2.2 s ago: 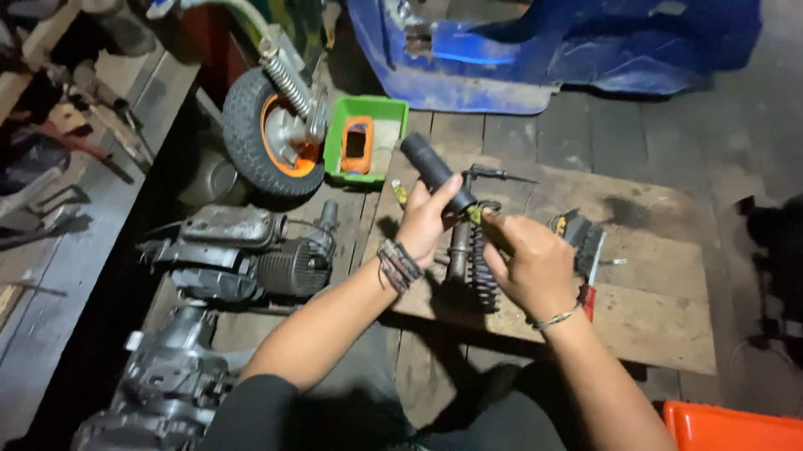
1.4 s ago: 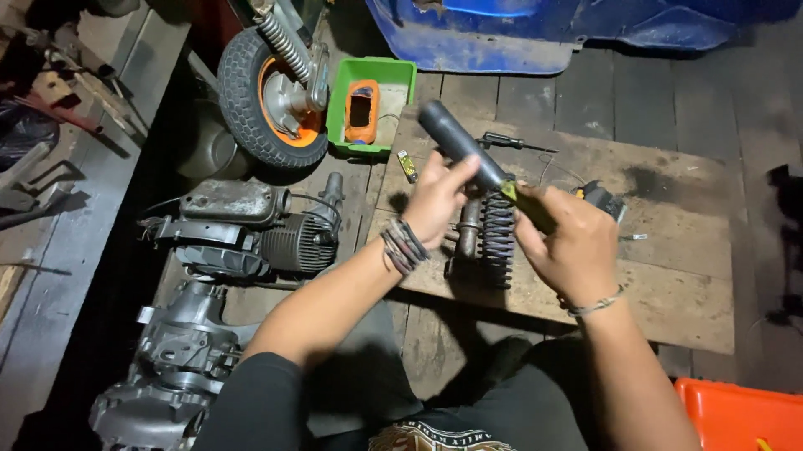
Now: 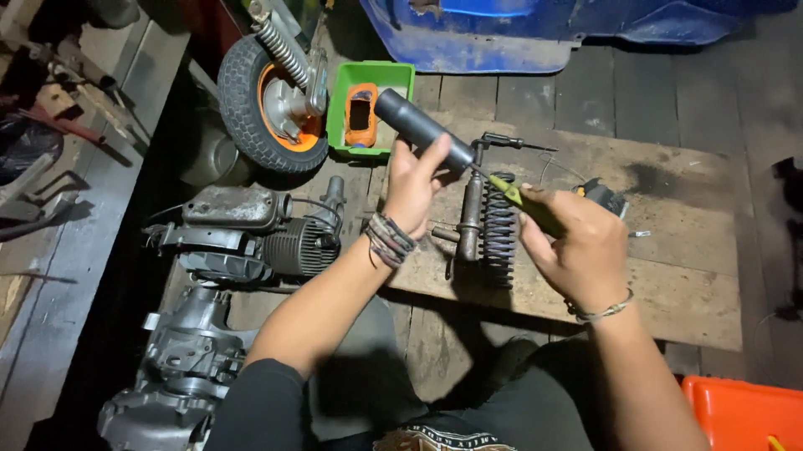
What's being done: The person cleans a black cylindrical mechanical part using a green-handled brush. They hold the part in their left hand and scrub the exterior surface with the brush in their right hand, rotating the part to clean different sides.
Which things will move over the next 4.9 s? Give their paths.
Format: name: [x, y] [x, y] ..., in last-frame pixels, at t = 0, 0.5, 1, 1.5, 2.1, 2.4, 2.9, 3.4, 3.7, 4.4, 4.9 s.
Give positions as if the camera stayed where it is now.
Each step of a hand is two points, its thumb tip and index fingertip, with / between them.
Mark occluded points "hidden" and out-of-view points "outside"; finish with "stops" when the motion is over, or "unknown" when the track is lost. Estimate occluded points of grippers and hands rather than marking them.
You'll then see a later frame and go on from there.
black cylindrical sleeve: [423, 130] [458, 151] [428, 136] [452, 148] [464, 148] [476, 145] [472, 132] [472, 127] [472, 115] [458, 104] [463, 117]
green-handled screwdriver-like tool: [512, 194] [512, 200] [505, 198] [510, 198] [515, 195] [522, 190] [538, 191] [544, 203] [533, 179] [518, 153] [520, 166]
left hand: [449, 137]/[433, 130] [481, 160]/[470, 154] [453, 139]/[435, 133] [477, 155]/[462, 146] [491, 148]/[473, 146] [507, 139]/[488, 140] [506, 134]/[479, 133] [501, 129]/[483, 129] [485, 119]/[482, 119] [482, 117]/[462, 107] [485, 131]/[468, 122]
right hand: [525, 218]/[526, 200] [517, 218]/[515, 200] [515, 221]/[515, 200] [512, 218]/[515, 201] [515, 213]/[522, 197] [513, 206]/[519, 189] [542, 219]/[560, 204] [549, 229]/[557, 207] [535, 202]/[545, 184] [524, 174]/[525, 157] [526, 183]/[525, 164]

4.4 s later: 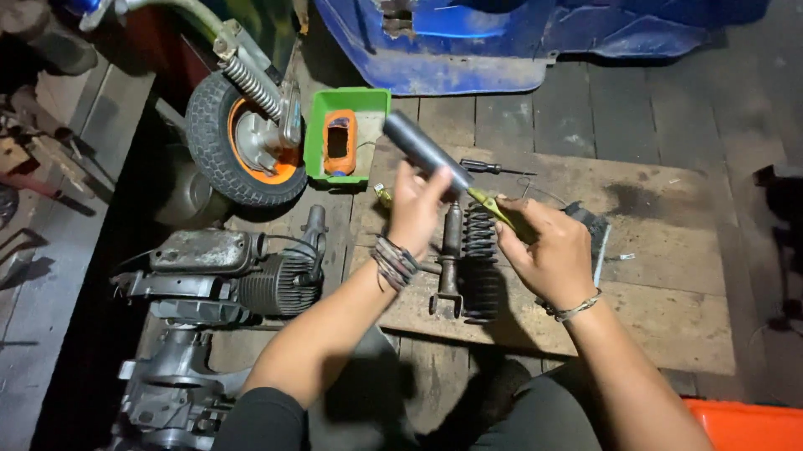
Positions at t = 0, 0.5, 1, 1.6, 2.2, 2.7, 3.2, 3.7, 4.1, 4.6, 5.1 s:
black cylindrical sleeve: [427, 153] [432, 167] [427, 167] [386, 146] [398, 156] [441, 174] [405, 149] [458, 193] [446, 206] [377, 149] [380, 143]
green-handled screwdriver-like tool: [491, 204] [494, 219] [490, 221] [498, 226] [500, 229] [506, 230] [551, 205] [577, 195] [572, 198] [556, 195] [540, 207]
left hand: [451, 168]/[431, 154] [454, 182]/[438, 171] [451, 183]/[434, 170] [401, 150]/[396, 149] [426, 170]/[404, 157] [467, 196]/[442, 172] [431, 178]/[416, 144] [455, 202]/[444, 166] [457, 194]/[431, 175] [374, 148]/[402, 146] [363, 151]/[402, 136]
right hand: [498, 226]/[498, 208] [501, 236]/[499, 217] [498, 241]/[498, 220] [513, 247]/[511, 228] [513, 250]/[514, 234] [511, 243]/[511, 224] [559, 228]/[569, 206] [585, 220]/[597, 200] [580, 220]/[591, 202] [565, 217]/[574, 197] [549, 226]/[557, 208]

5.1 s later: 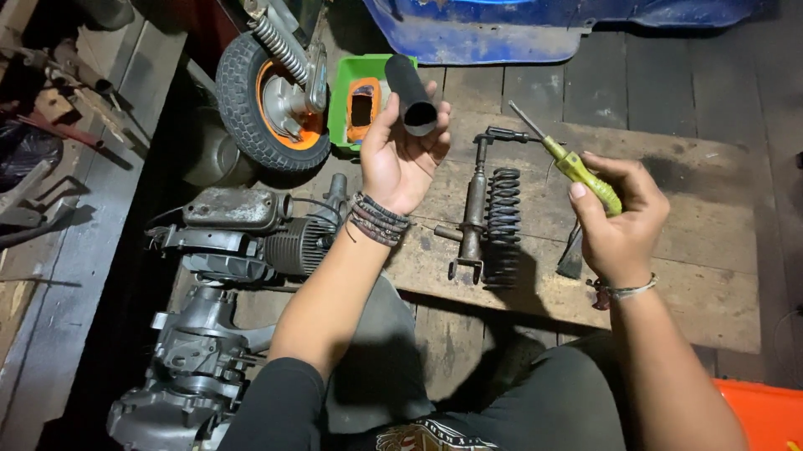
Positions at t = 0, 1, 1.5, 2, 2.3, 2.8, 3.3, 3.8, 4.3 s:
black cylindrical sleeve: [410, 95] [475, 122] [377, 86] [491, 131] [435, 96] [358, 85] [441, 105] [488, 132] [456, 117]
green-handled screwdriver-like tool: [568, 163] [531, 185] [558, 174] [593, 156] [594, 160] [578, 160] [515, 188] [531, 189] [514, 184]
left hand: [393, 101]/[432, 89] [485, 148]/[488, 125] [372, 92]/[395, 80] [502, 170]/[488, 153] [455, 118]/[452, 108] [353, 96]/[377, 79] [445, 118]/[458, 112] [503, 152]/[510, 138] [464, 129]/[470, 128]
right hand: [576, 183]/[586, 164] [532, 199]/[544, 183] [562, 195]/[577, 175] [603, 180]/[620, 164] [601, 180]/[618, 166] [588, 179]/[602, 165] [527, 207]/[532, 191] [525, 193]/[539, 179] [522, 205]/[530, 190]

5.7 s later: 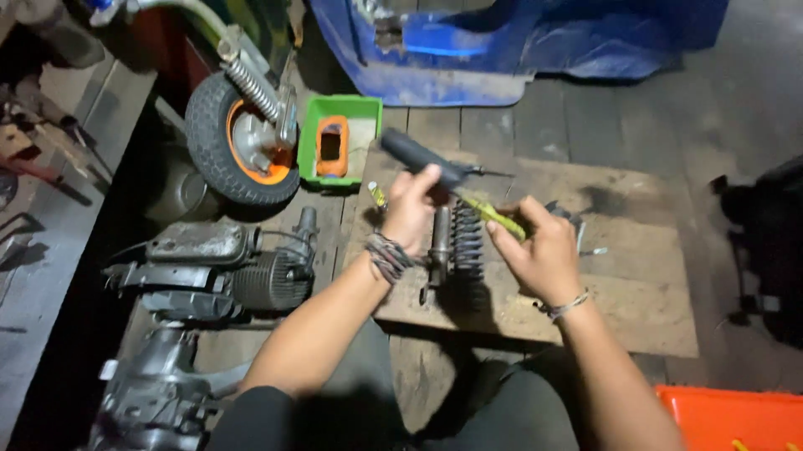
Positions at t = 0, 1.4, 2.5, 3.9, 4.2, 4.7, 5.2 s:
black cylindrical sleeve: [420, 159] [409, 152] [386, 144] [404, 160] [409, 161] [438, 179] [434, 168]
left hand: [443, 163]/[438, 167] [435, 152]/[423, 155] [406, 144]/[407, 148] [429, 155]/[422, 164] [433, 158]/[428, 166] [458, 174]/[456, 182] [453, 166]/[446, 169]

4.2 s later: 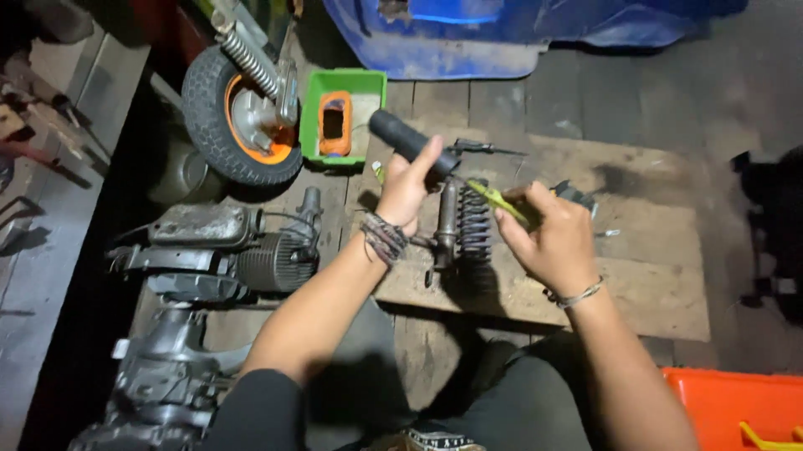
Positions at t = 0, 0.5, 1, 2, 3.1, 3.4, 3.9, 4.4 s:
black cylindrical sleeve: [413, 144] [443, 163] [439, 151] [442, 161] [438, 149] [443, 150] [428, 146] [446, 164]
left hand: [438, 140]/[432, 148] [464, 157]/[462, 166] [458, 150]/[451, 152] [458, 163]/[452, 165] [456, 148]/[450, 145] [458, 151]/[451, 151] [446, 143]/[439, 141] [470, 157]/[467, 161]

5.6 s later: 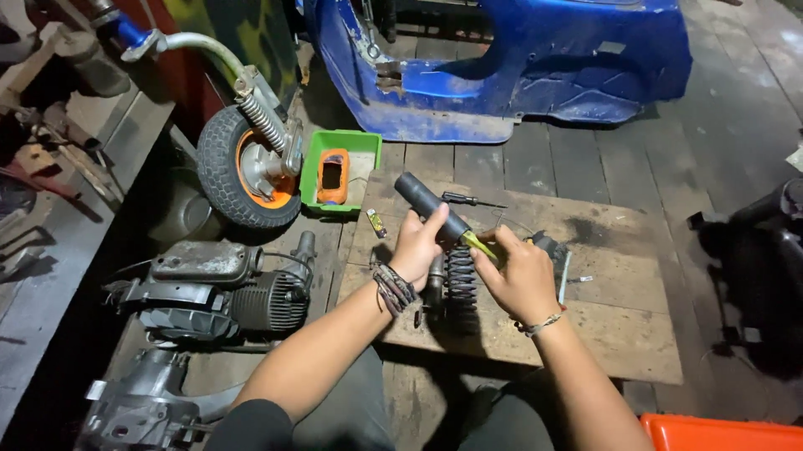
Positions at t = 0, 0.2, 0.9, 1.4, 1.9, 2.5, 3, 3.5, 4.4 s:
black cylindrical sleeve: [432, 208] [406, 198] [403, 185] [408, 188] [388, 182] [424, 199] [414, 190] [416, 188] [407, 182]
left hand: [451, 200]/[442, 205] [422, 192]/[416, 197] [425, 189]/[410, 188] [430, 195]/[413, 190] [403, 178]/[398, 182] [445, 203]/[433, 199] [436, 195]/[425, 193] [433, 192]/[425, 191] [418, 188]/[419, 186]
right hand: [475, 255]/[478, 241] [477, 256]/[482, 242] [484, 250]/[489, 238] [484, 253]/[488, 241] [498, 256]/[505, 245] [478, 258]/[481, 245] [483, 257]/[486, 245] [488, 252]/[492, 241] [489, 248]/[493, 237]

